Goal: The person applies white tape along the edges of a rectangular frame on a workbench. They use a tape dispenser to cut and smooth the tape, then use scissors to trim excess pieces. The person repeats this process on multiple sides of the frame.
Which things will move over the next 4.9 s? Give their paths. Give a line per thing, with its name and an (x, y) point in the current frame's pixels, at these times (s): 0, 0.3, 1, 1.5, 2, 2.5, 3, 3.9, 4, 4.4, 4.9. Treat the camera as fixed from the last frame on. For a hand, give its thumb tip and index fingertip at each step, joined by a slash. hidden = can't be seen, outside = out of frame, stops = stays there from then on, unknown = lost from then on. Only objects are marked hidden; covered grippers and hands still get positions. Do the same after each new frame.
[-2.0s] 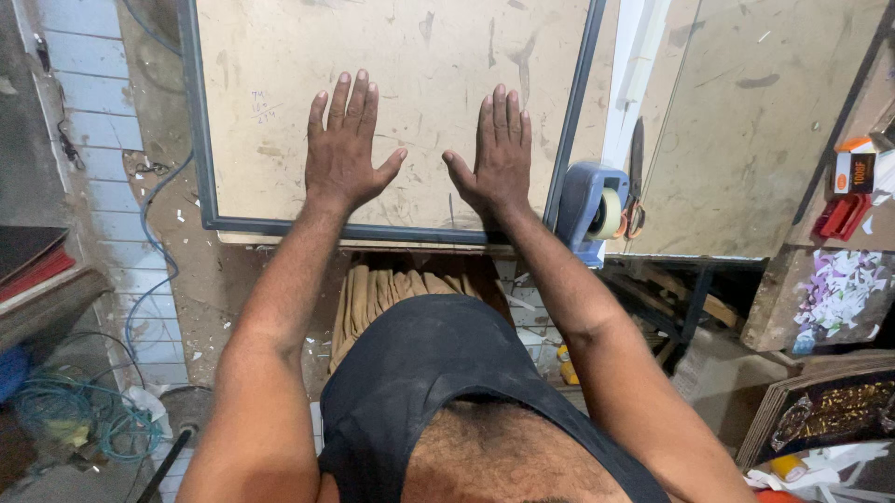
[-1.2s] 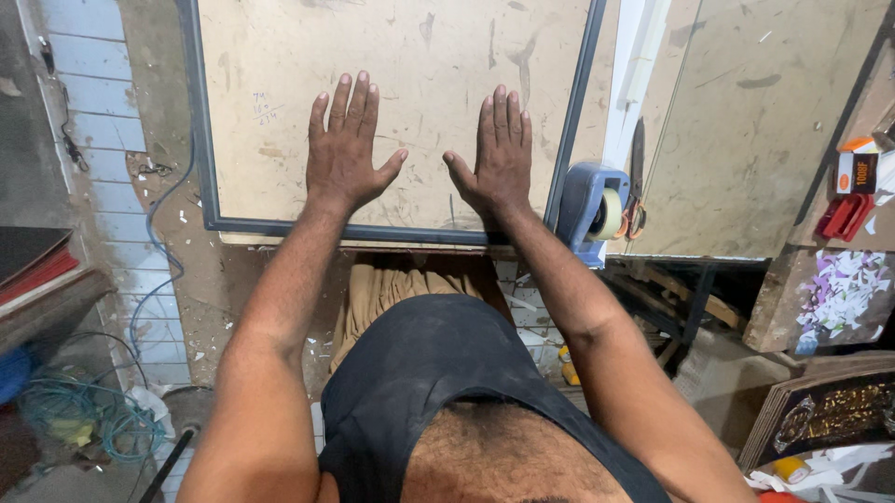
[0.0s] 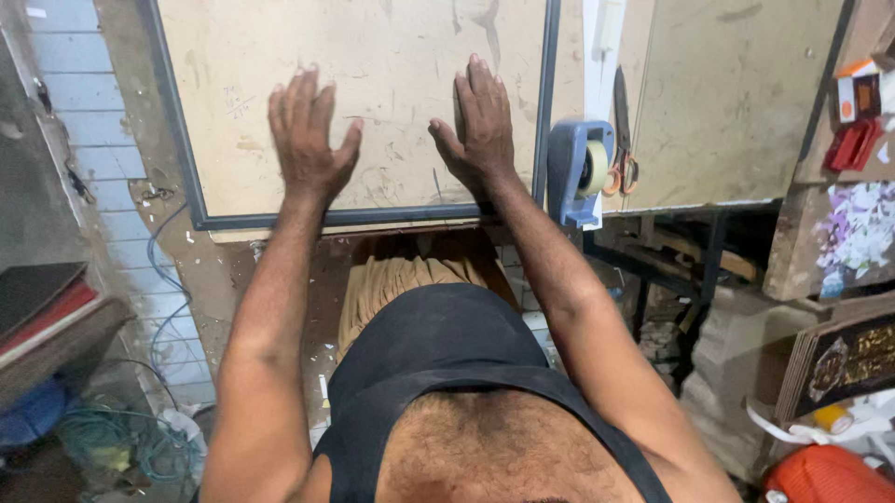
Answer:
clear glass pane: (727, 91) (727, 91) (727, 91) (727, 91) (629, 146) (697, 132) (773, 167) (363, 122) (358, 121) (349, 119) (346, 122)
black rectangular frame: (357, 91) (357, 91) (360, 76) (353, 79) (344, 77) (341, 74) (377, 122) (377, 122) (377, 122) (377, 122) (363, 133)
left hand: (357, 117)/(331, 80) (192, 159)/(132, 138) (181, 207)/(167, 191) (166, 210)/(107, 196) (185, 233)/(138, 217) (194, 239)/(154, 219) (309, 185)/(282, 147) (162, 166)/(114, 142) (177, 165)/(132, 137) (203, 154)/(165, 128) (209, 164)/(171, 135)
right hand: (435, 123)/(461, 77) (499, 192)/(519, 169) (540, 229)/(594, 213) (593, 231)/(640, 229) (612, 221)/(603, 223) (732, 227)/(735, 235) outside (542, 199)/(552, 173) (533, 192)/(545, 166) (522, 186)/(540, 158) (516, 188)/(532, 162)

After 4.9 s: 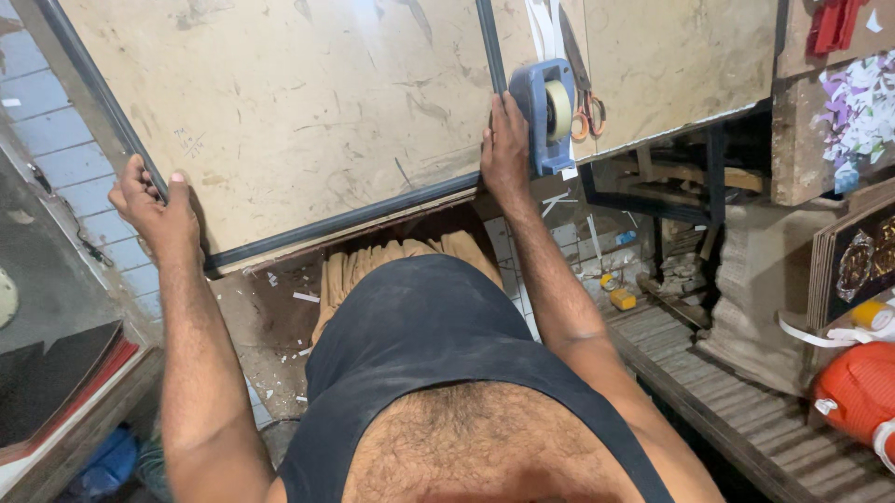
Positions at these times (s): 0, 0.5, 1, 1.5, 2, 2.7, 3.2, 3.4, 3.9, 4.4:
clear glass pane: (294, 105) (307, 106) (302, 106) (316, 80) stops
black rectangular frame: (294, 105) (305, 106) (302, 104) (311, 74) (325, 68) (316, 82) stops
orange-handled scissors: (583, 87) (583, 87) (583, 87) (583, 87) (599, 87) (634, 62) (633, 72) stops
long white strip: hidden hidden hidden hidden hidden (547, 42) (547, 42) (547, 42) (552, 52) (622, 95)
shorter white strip: hidden hidden hidden hidden hidden (548, 2) (556, 35) (573, 43) (589, 44) (589, 44)
left hand: (180, 179)/(139, 160) (192, 187)/(151, 164) (202, 246)/(183, 234) (210, 247)/(187, 234) (208, 255)/(179, 247) (241, 276)/(209, 280) (256, 259)/(227, 260) (261, 254)/(233, 254) (279, 237)/(250, 228) (573, 139)/(578, 143)
right hand: (489, 132)/(498, 98) (494, 144)/(507, 112) (507, 173)/(509, 143) (512, 177)/(527, 155) (592, 115)/(614, 96) (599, 95)/(617, 86) (563, 121)/(572, 123) (566, 130)/(570, 131) (583, 169)/(582, 165) (659, 242)/(653, 248)

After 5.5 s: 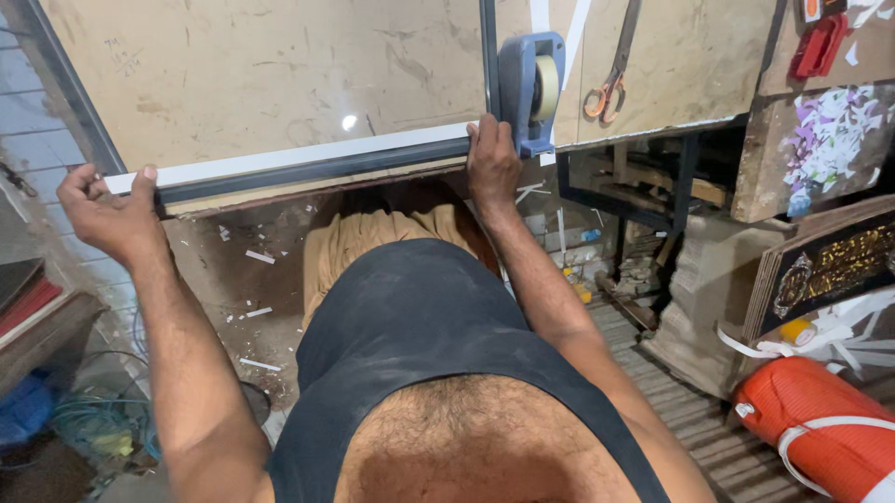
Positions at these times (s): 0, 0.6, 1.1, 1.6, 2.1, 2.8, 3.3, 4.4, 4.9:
long white strip: (294, 156) (313, 155) (318, 171) stops
long white strip: hidden hidden (549, 20) (543, 19) (531, 14) outside outside outside outside
shorter white strip: (578, 25) (578, 25) (578, 25) (578, 25) (578, 25) (578, 25) (578, 25) (578, 25) outside
left hand: (149, 176)/(90, 164) (160, 219)/(147, 206) (161, 220)/(148, 212) (104, 223)/(89, 206) (194, 178)/(186, 164) (566, 67)/(570, 77) outside outside (97, 53)/(64, 42)
right hand: (470, 126)/(482, 124) (477, 152)/(494, 128) (499, 161)/(515, 144) (550, 161)/(562, 152) (547, 162)/(559, 156) (649, 128)/(655, 133) outside outside (572, 26)/(588, 37)

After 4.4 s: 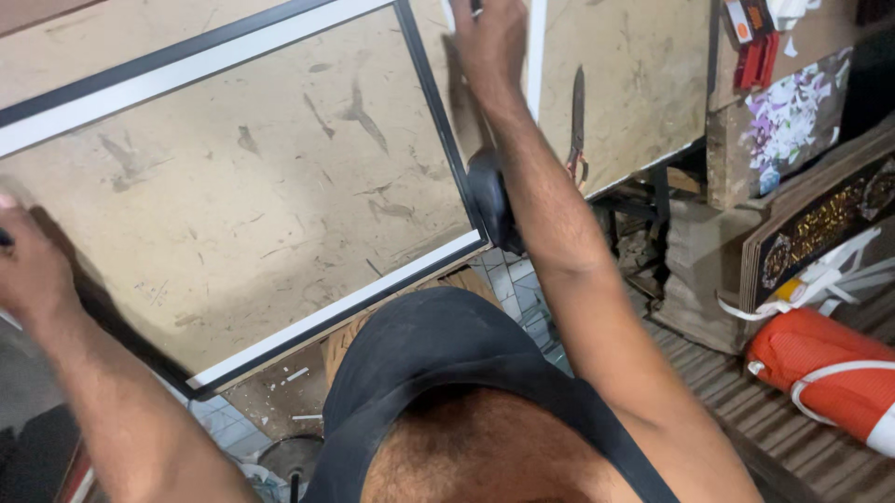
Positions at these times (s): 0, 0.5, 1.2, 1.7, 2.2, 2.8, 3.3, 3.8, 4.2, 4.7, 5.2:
blue tape dispenser: (489, 196) (489, 196) (489, 196) (489, 196) (489, 196) (489, 196) (489, 196) (489, 196) (489, 196) (489, 196) (504, 210)
shorter white strip: (536, 56) (548, 77) (499, 234) (459, 208) (469, 227) (466, 225) (463, 220) (458, 217) (454, 211) (450, 199) (448, 189)
left hand: (14, 208)/(18, 212) (109, 309)/(75, 310) (418, 236)/(408, 218) (428, 214)/(430, 193) (444, 220)/(440, 194) (444, 224)/(438, 199) (452, 233)/(437, 196) (451, 258)/(438, 193) (446, 258)/(437, 188) (454, 257)/(443, 206) (457, 252)/(448, 204)
right hand: outside/(469, 1) (531, 115)/(548, 121) (481, 229)/(489, 225) (448, 222)/(455, 202) (478, 298)/(480, 283) (470, 283)/(480, 259) (468, 282)/(478, 256) (469, 284)/(477, 259) (463, 282)/(474, 251) (467, 282)/(477, 251) (493, 253)/(536, 219)

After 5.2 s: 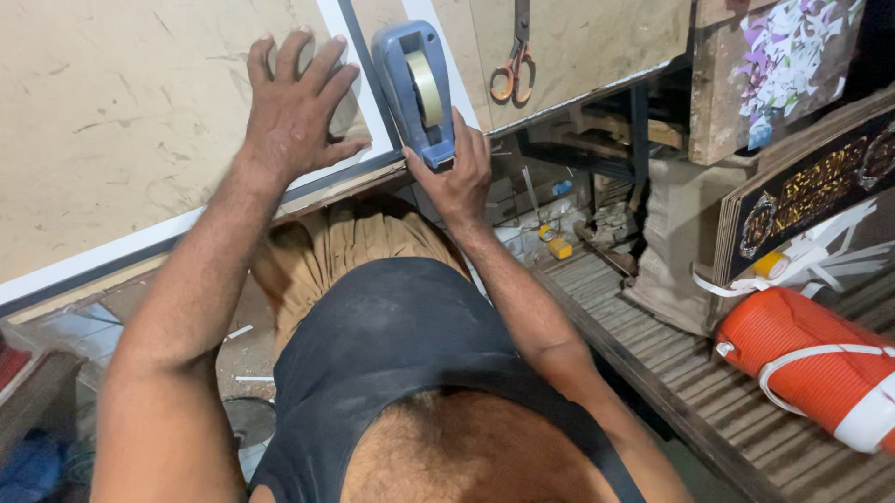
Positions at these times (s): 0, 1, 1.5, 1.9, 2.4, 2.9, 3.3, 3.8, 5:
blue tape dispenser: (417, 91) outside stops
small piece of clear tape: hidden hidden (513, 29) (512, 46) (448, 120) (383, 156) (380, 153) (374, 132) hidden
left hand: (363, 148)/(346, 74) (363, 147)/(343, 75) (360, 153)/(344, 79) (359, 153)/(345, 78) (359, 156)/(343, 79) (358, 157)/(345, 79) (361, 158)/(348, 80) (348, 134)/(333, 54) (348, 139)/(329, 58)
right hand: (406, 152)/(457, 107) (506, 5)/(501, 19) (518, 35)/(508, 50) (500, 51)/(507, 56) (449, 125)/(448, 125) (384, 148)/(396, 126) (380, 142)/(401, 130) (370, 131)/(397, 119) outside

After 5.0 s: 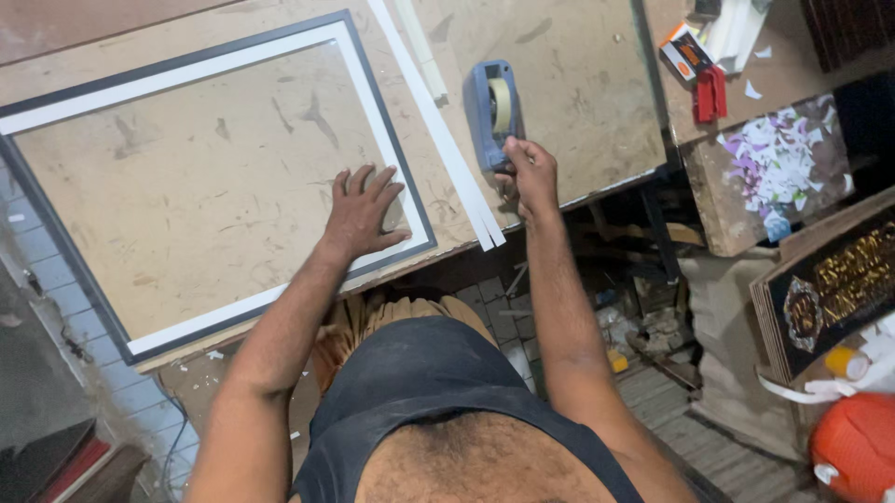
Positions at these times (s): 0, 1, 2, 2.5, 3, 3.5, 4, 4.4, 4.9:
small piece of clear tape: (509, 140) (443, 198) (360, 71) (358, 54) (357, 57) (356, 34) (380, 79) (420, 121) (429, 134)
left hand: (406, 239)/(398, 186) (430, 194)/(419, 165) (352, 70)/(353, 70) (363, 81)/(337, 58) (367, 83)/(338, 57) (365, 86)/(337, 60) (361, 81)/(343, 57) (408, 126)/(411, 112) (422, 146)/(419, 143)
right hand: (511, 139)/(505, 146) (440, 216)/(449, 194) (368, 71)/(369, 74) (362, 47)/(367, 43) (359, 56)/(365, 49) (355, 33)/(361, 24) (394, 67)/(385, 81) (431, 119)/(425, 120) (434, 128)/(438, 126)

